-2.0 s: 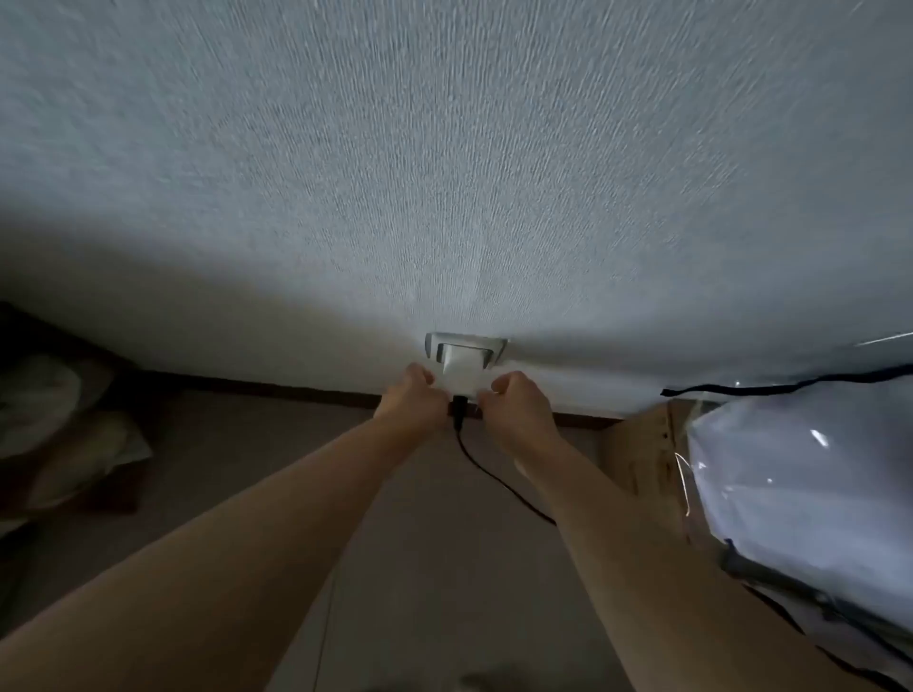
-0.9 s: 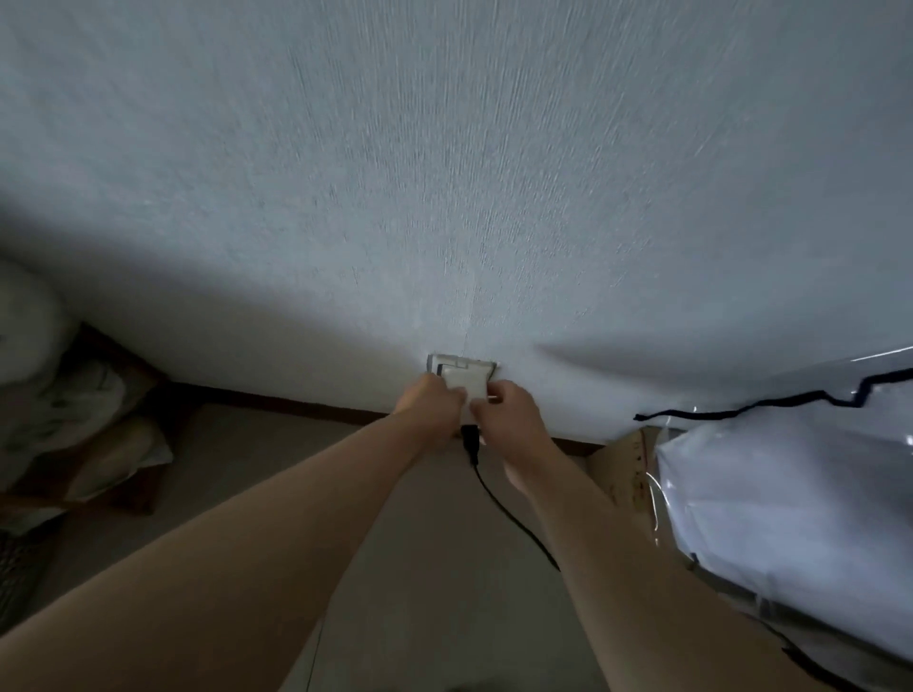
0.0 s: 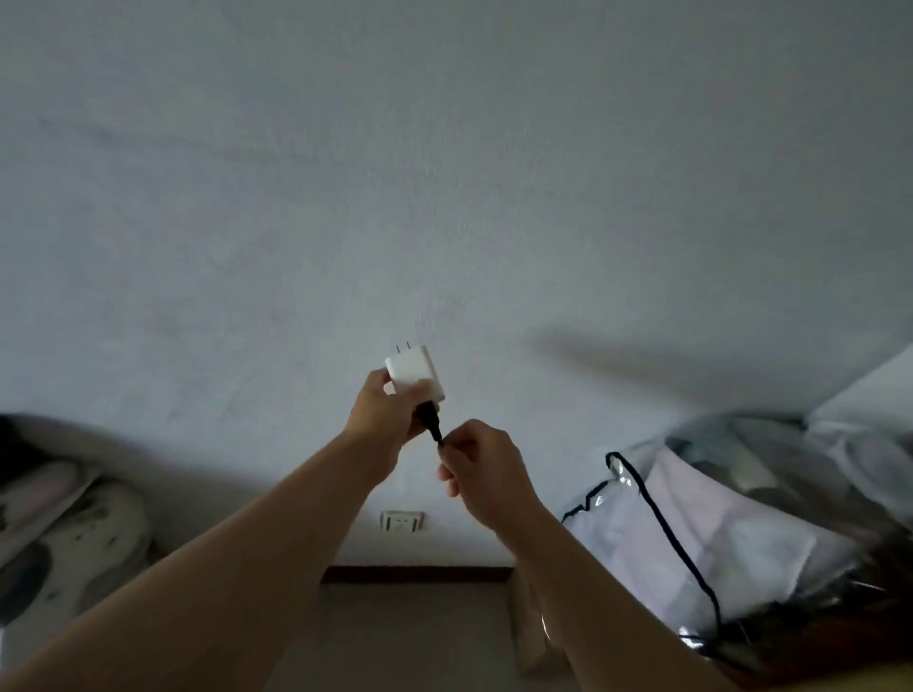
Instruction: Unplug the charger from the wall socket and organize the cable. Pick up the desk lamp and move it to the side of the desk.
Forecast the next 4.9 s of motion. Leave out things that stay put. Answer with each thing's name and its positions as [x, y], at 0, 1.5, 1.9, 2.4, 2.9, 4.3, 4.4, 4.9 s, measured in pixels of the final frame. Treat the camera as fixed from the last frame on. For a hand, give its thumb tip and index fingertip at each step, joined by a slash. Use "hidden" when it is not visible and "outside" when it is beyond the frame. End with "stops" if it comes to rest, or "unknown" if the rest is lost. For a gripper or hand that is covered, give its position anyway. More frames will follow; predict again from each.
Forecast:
white USB charger: [414, 372] outside outside outside outside outside outside outside
black USB cable: [438, 441] outside outside outside outside outside outside outside
left hand: [425, 387]/[407, 371] outside outside outside outside outside outside outside
right hand: [447, 444]/[437, 449] outside outside outside outside outside outside outside

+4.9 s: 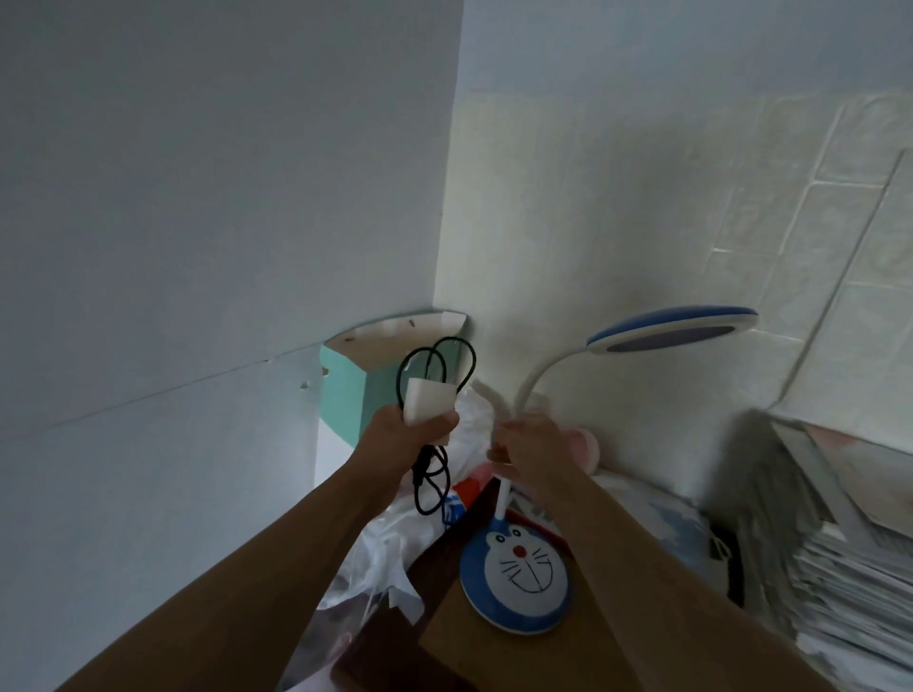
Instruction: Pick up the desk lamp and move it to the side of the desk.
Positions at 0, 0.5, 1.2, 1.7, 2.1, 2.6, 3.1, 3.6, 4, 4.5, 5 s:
white USB charger: [429, 405] [432, 433] [440, 449] [445, 440] [481, 461] [756, 627] hidden hidden hidden hidden hidden
black USB cable: [432, 464] [439, 488] [446, 503] [448, 501] [475, 543] outside hidden hidden hidden hidden hidden
blue and white Doraemon desk lamp: [514, 428] [511, 447] [512, 449] [545, 437] [616, 487] outside hidden hidden hidden hidden hidden
left hand: [453, 415]/[443, 415] [456, 429]/[449, 426] [462, 449]/[459, 442] [472, 442]/[459, 431] [511, 475]/[512, 474] [824, 679]/[807, 656] unknown
right hand: [492, 436]/[482, 438] [505, 470]/[509, 465] [504, 478]/[508, 472] [532, 475]/[532, 470] [599, 519]/[606, 516] outside unknown

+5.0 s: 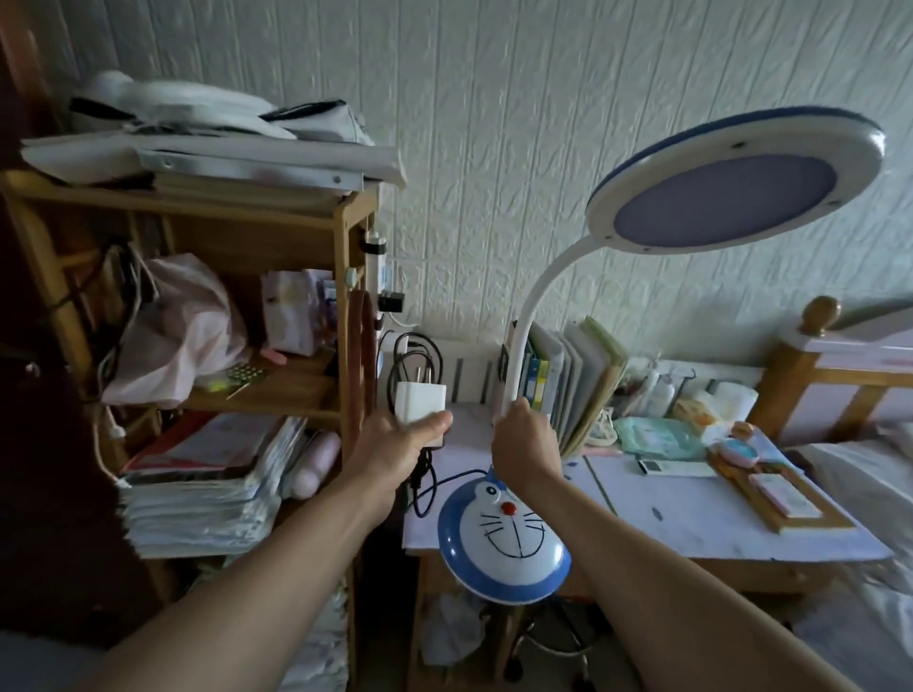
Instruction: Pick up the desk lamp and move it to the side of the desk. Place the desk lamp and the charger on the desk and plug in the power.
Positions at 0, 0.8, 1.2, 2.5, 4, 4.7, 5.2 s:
white USB charger: [421, 408] [438, 338] [446, 347] [448, 377] [443, 302] [436, 288] [441, 281]
black USB cable: [424, 478] [437, 370] [442, 324] [441, 356] [455, 335] [450, 332] [435, 324]
blue and white Doraemon desk lamp: [511, 392] [486, 334] [478, 344] [457, 367] [465, 347] stops
left hand: [453, 412]/[438, 416] [452, 341]/[444, 339] [459, 351]/[447, 344] [459, 382]/[451, 370] [449, 300]/[427, 298] [438, 287]/[440, 293] [424, 318]/[434, 311]
right hand: [517, 425]/[510, 423] [483, 355]/[481, 356] [475, 359]/[471, 362] [459, 383]/[453, 384] [451, 295]/[448, 310] [441, 289]/[437, 297] [446, 281]/[441, 286]

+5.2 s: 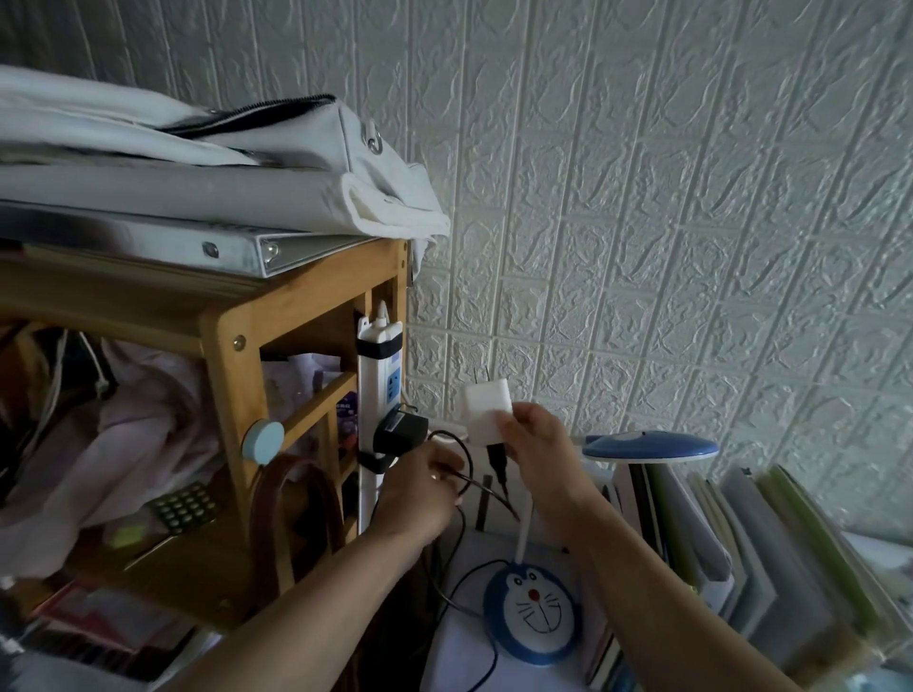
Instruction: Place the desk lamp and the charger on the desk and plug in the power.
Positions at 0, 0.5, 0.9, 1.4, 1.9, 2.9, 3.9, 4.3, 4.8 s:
white USB charger: [488, 411] [484, 388] [442, 396] [424, 396] [433, 391] [436, 382] [421, 390] stops
black USB cable: [465, 492] [451, 506] [466, 535] [491, 553] [497, 535] [490, 540] [498, 535] [493, 582] [493, 582]
left hand: [450, 474]/[466, 469] [423, 526]/[438, 468] [438, 456]/[430, 407] [401, 443]/[393, 383] [411, 433]/[428, 383] [432, 418]/[440, 381] [422, 415]/[436, 378] [468, 476]/[488, 398] [498, 576]/[501, 531]
right hand: [496, 413]/[488, 419] [487, 405]/[492, 387] [447, 404]/[446, 370] [435, 402]/[425, 367] [429, 394]/[431, 379] [435, 395]/[438, 386] [464, 425]/[480, 387] [493, 480]/[522, 433] [512, 567]/[522, 503]

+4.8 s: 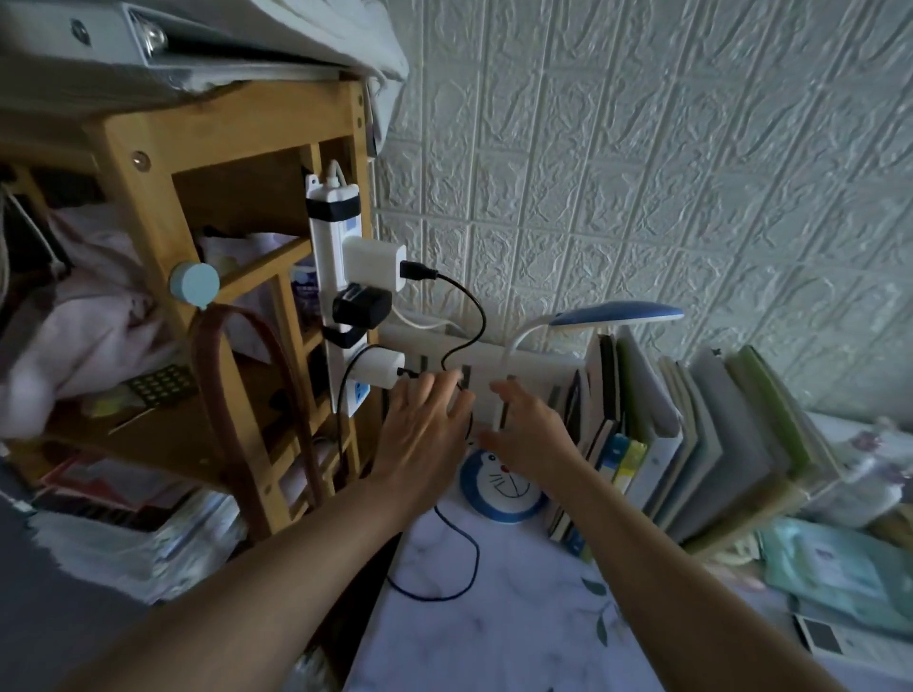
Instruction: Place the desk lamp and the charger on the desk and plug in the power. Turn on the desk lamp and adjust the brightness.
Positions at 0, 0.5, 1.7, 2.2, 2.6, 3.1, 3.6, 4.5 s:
black USB cable: [464, 531] [458, 448] [439, 430] [455, 431] [452, 429] [430, 424] [439, 389] [439, 389]
left hand: [458, 436]/[463, 398] [433, 522]/[461, 493] [362, 509]/[375, 488] [384, 532]/[397, 517] [387, 498]/[382, 459] [365, 496]/[365, 465] [434, 512]/[430, 460] [514, 510]/[485, 453]
right hand: [474, 430]/[488, 377] [458, 541]/[485, 477] [402, 551]/[393, 521] [418, 529]/[435, 498] [425, 456]/[427, 458] [415, 461]/[400, 467] [456, 498]/[453, 466] [506, 474]/[520, 452]

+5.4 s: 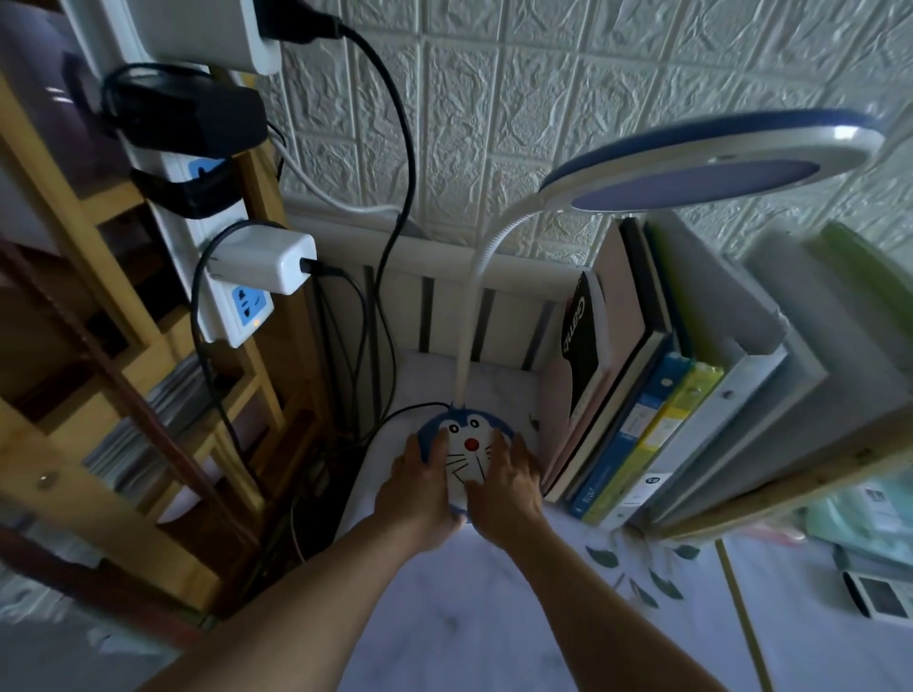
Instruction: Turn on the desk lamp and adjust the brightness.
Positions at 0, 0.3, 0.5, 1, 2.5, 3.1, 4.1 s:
left hand: [470, 502]/[439, 422] [451, 500]/[445, 435] [445, 503]/[448, 438] [436, 507]/[447, 441] [443, 502]/[445, 443] [446, 518]/[448, 438] [445, 502]/[444, 447]
right hand: [470, 482]/[499, 425] [466, 496]/[465, 429] [468, 503]/[464, 432] [473, 507]/[464, 430] [452, 504]/[460, 426] [444, 517]/[482, 433] [435, 507]/[460, 431]

